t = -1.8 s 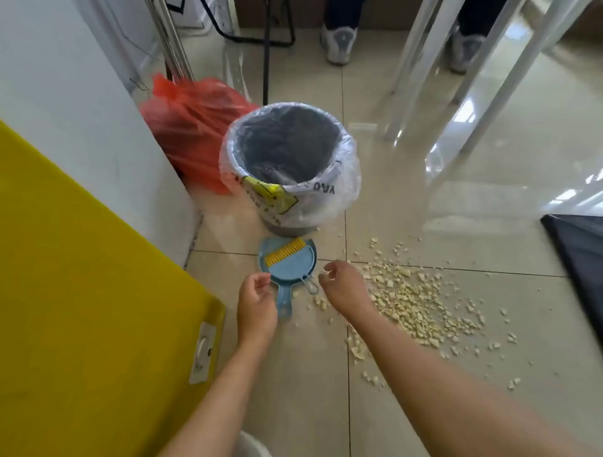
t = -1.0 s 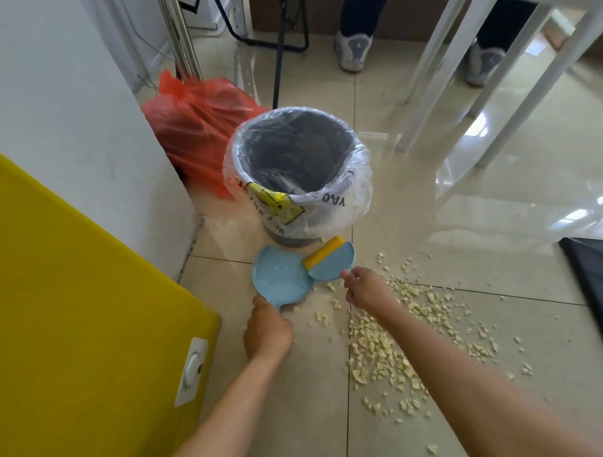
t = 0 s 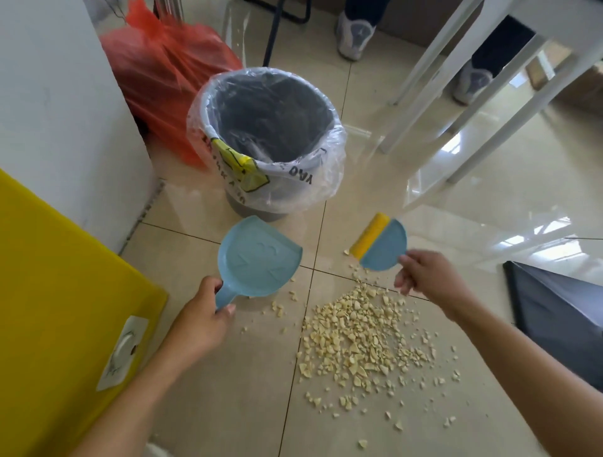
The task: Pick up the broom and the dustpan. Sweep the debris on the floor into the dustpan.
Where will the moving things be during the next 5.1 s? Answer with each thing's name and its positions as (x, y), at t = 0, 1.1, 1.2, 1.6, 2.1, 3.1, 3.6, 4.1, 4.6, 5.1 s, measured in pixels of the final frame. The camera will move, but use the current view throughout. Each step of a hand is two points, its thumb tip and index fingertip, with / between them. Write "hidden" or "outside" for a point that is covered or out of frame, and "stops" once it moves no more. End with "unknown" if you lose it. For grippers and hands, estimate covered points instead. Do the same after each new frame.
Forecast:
small blue dustpan: (258, 259) (296, 322) (307, 324) (293, 345) (315, 368) (354, 373) (339, 359) (348, 378) (339, 333) (319, 338)
blue hand brush with yellow bristles: (381, 243) (388, 297) (389, 260) (368, 201) (382, 320) (405, 337) (508, 322) (421, 343) (488, 333) (432, 388)
pile of pale yellow debris: (358, 339) (372, 366) (377, 365) (371, 355) (378, 360) (392, 346) (402, 352) (399, 351) (396, 360) (391, 377)
left hand: (231, 300)/(224, 285) (268, 378)/(266, 357) (271, 374)/(270, 350) (267, 406)/(262, 376) (292, 432)/(285, 409) (317, 428)/(315, 400) (305, 413)/(303, 388) (310, 433)/(312, 405) (304, 377)/(305, 360) (279, 377)/(284, 356)
right hand: (404, 256)/(394, 267) (400, 298)/(406, 304) (405, 263)/(410, 272) (385, 212)/(381, 212) (395, 332)/(386, 327) (419, 352)/(416, 361) (517, 339)/(515, 345) (434, 368)/(430, 377) (495, 351)/(494, 352) (444, 406)/(445, 422)

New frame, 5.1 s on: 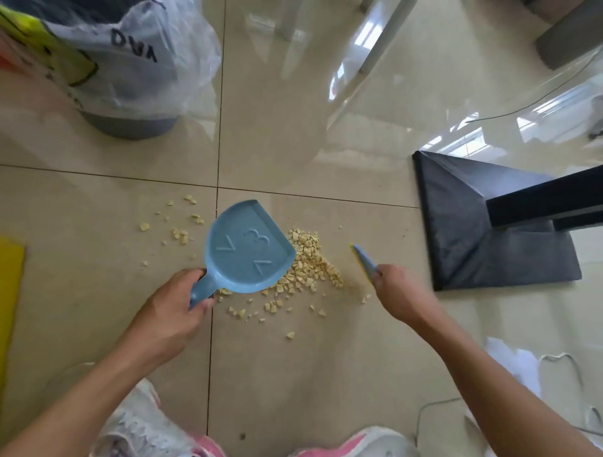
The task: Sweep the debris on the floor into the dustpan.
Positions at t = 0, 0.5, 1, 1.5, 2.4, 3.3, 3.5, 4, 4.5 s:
small blue dustpan: (248, 250) (285, 242) (275, 263) (268, 253) (211, 229) (184, 235) (164, 229) (100, 199) (101, 199)
blue hand brush with yellow bristles: (365, 264) (437, 254) (410, 267) (379, 236) (305, 206) (281, 229) (271, 225) (161, 238) (261, 228)
pile of pale yellow debris: (306, 264) (335, 249) (335, 249) (335, 249) (273, 259) (266, 268) (263, 266) (279, 256) (278, 273)
left hand: (213, 297)/(215, 276) (251, 290)/(253, 278) (239, 308)/(241, 302) (228, 300)/(225, 302) (173, 285)/(169, 285) (158, 292)/(152, 279) (142, 286)/(136, 267) (100, 266)/(91, 258) (104, 268)/(93, 258)
right hand: (381, 276)/(382, 289) (441, 272)/(437, 278) (425, 274)/(421, 290) (385, 253)/(383, 259) (316, 223)/(318, 222) (294, 243)/(293, 249) (289, 233)/(300, 250) (184, 226)/(181, 239) (283, 232)/(277, 245)

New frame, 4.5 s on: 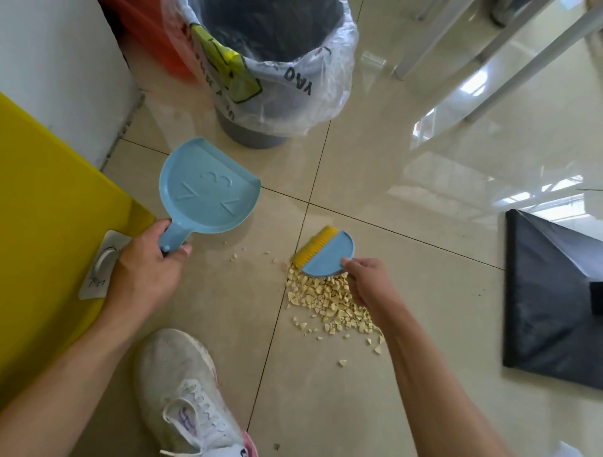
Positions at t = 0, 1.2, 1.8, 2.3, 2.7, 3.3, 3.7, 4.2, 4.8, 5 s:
small blue dustpan: (208, 188) (250, 222) (272, 262) (218, 174) (205, 180) (256, 233) (272, 254) (286, 275) (262, 280) (269, 283)
blue hand brush with yellow bristles: (324, 253) (277, 300) (310, 341) (254, 257) (253, 231) (349, 230) (386, 278) (350, 376) (449, 344) (444, 323)
pile of pale yellow debris: (330, 300) (353, 284) (344, 284) (355, 267) (355, 267) (353, 295) stops
left hand: (190, 245)/(185, 234) (221, 271)/(220, 260) (223, 296)/(228, 290) (196, 240)/(185, 238) (181, 244)/(185, 233) (233, 285)/(234, 280) (239, 309)/(239, 291) (243, 315)/(249, 301) (215, 314)/(220, 297) (241, 301)/(239, 285)
right hand: (344, 263)/(334, 273) (300, 296)/(300, 309) (330, 326)/(341, 330) (278, 258)/(289, 274) (277, 232)/(279, 237) (366, 247)/(358, 247) (396, 299)/(389, 305) (374, 366)/(375, 363) (475, 346)/(482, 357) (461, 337)/(461, 351)

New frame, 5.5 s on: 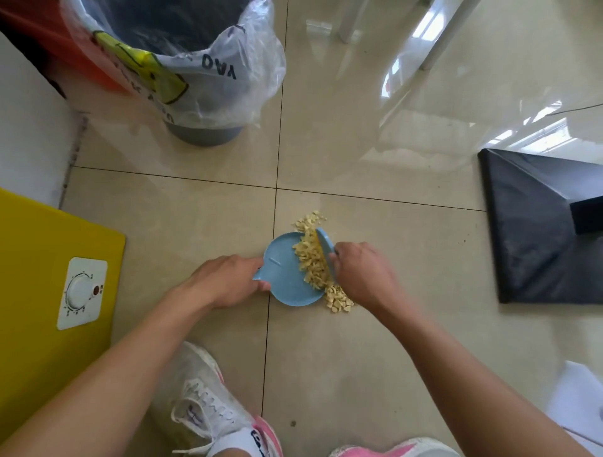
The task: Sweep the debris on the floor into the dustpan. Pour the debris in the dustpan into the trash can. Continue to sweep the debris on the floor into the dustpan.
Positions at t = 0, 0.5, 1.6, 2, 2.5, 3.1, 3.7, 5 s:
small blue dustpan: (293, 269) (289, 272) outside outside outside (107, 8) (216, 170) (228, 228)
blue hand brush with yellow bristles: (325, 253) (298, 262) outside outside outside outside (351, 166) (285, 179)
pile of pale yellow debris: (315, 261) (282, 277) outside (181, 12) (193, 35) (193, 35) (193, 35) (334, 286)
left hand: (269, 281)/(260, 278) (269, 290)/(259, 285) outside/(123, 27) (125, 1)/outside (108, 18)/outside (116, 84)/(124, 119) (208, 242)/(200, 245) (219, 283)/(210, 286)
right hand: (334, 250)/(341, 265) (306, 265)/(318, 281) outside outside (252, 4)/(237, 10) (262, 16)/(253, 14) (369, 182)/(356, 172) (313, 186)/(307, 190)

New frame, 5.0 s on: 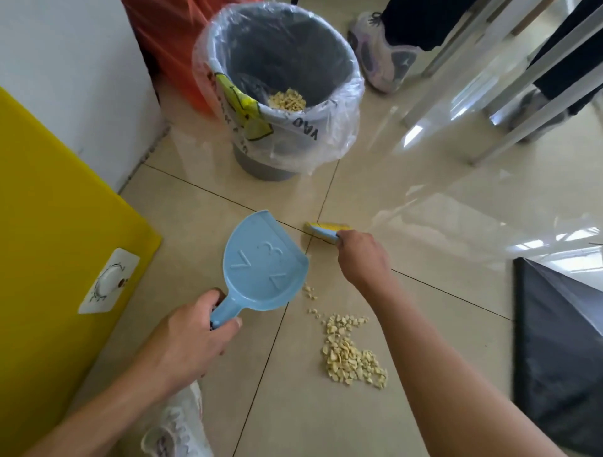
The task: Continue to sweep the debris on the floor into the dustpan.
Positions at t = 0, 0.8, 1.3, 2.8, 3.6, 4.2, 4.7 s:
small blue dustpan: (264, 264) (246, 254) (250, 254) (262, 271) (278, 290) (288, 318) (298, 336)
blue hand brush with yellow bristles: (325, 232) (286, 300) (334, 279) (344, 349) (376, 333) (379, 326) (497, 357)
pile of pale yellow debris: (351, 356) (343, 360) (343, 360) (375, 372) (367, 378) (368, 370) (369, 377)
left hand: (238, 316)/(229, 316) (226, 304)/(212, 314) (226, 304)/(215, 313) (235, 322)/(228, 324) (246, 339)/(240, 342) (255, 365)/(246, 367) (263, 383)/(251, 384)
right hand: (350, 246)/(342, 248) (304, 306)/(303, 320) (353, 289)/(351, 300) (364, 352)/(361, 360) (395, 338)/(393, 346) (396, 353)/(395, 353) (514, 385)/(513, 387)

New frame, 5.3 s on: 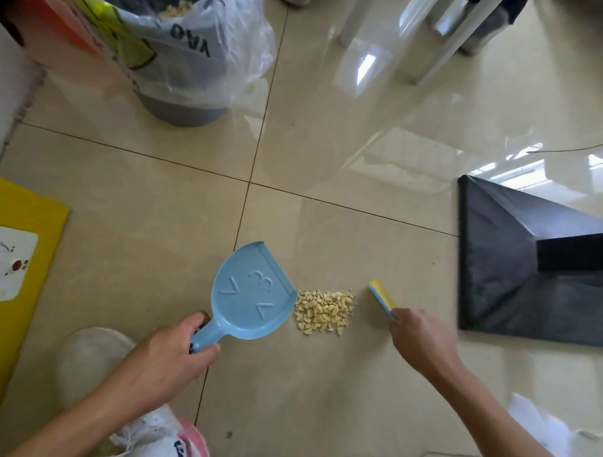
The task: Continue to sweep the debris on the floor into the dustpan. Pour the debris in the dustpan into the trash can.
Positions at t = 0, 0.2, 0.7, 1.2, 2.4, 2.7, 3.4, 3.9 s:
small blue dustpan: (252, 293) (247, 304) (241, 331) (280, 316) (260, 330) (257, 310) outside outside
blue hand brush with yellow bristles: (382, 298) (377, 325) (374, 317) (319, 311) (295, 316) (341, 279) outside outside
pile of pale yellow debris: (323, 311) (323, 311) (323, 311) (299, 309) (253, 331) (252, 314) outside (171, 5)
left hand: (216, 343)/(206, 344) (208, 346)/(198, 346) (214, 329)/(186, 336) (247, 309)/(226, 322) (230, 323)/(202, 336) (216, 312)/(186, 340) outside/(89, 31) outside
right hand: (395, 321)/(399, 331) (392, 342)/(399, 356) (380, 336)/(376, 344) (331, 321)/(339, 335) (311, 331)/(323, 352) (356, 312)/(347, 309) outside/(246, 25) outside

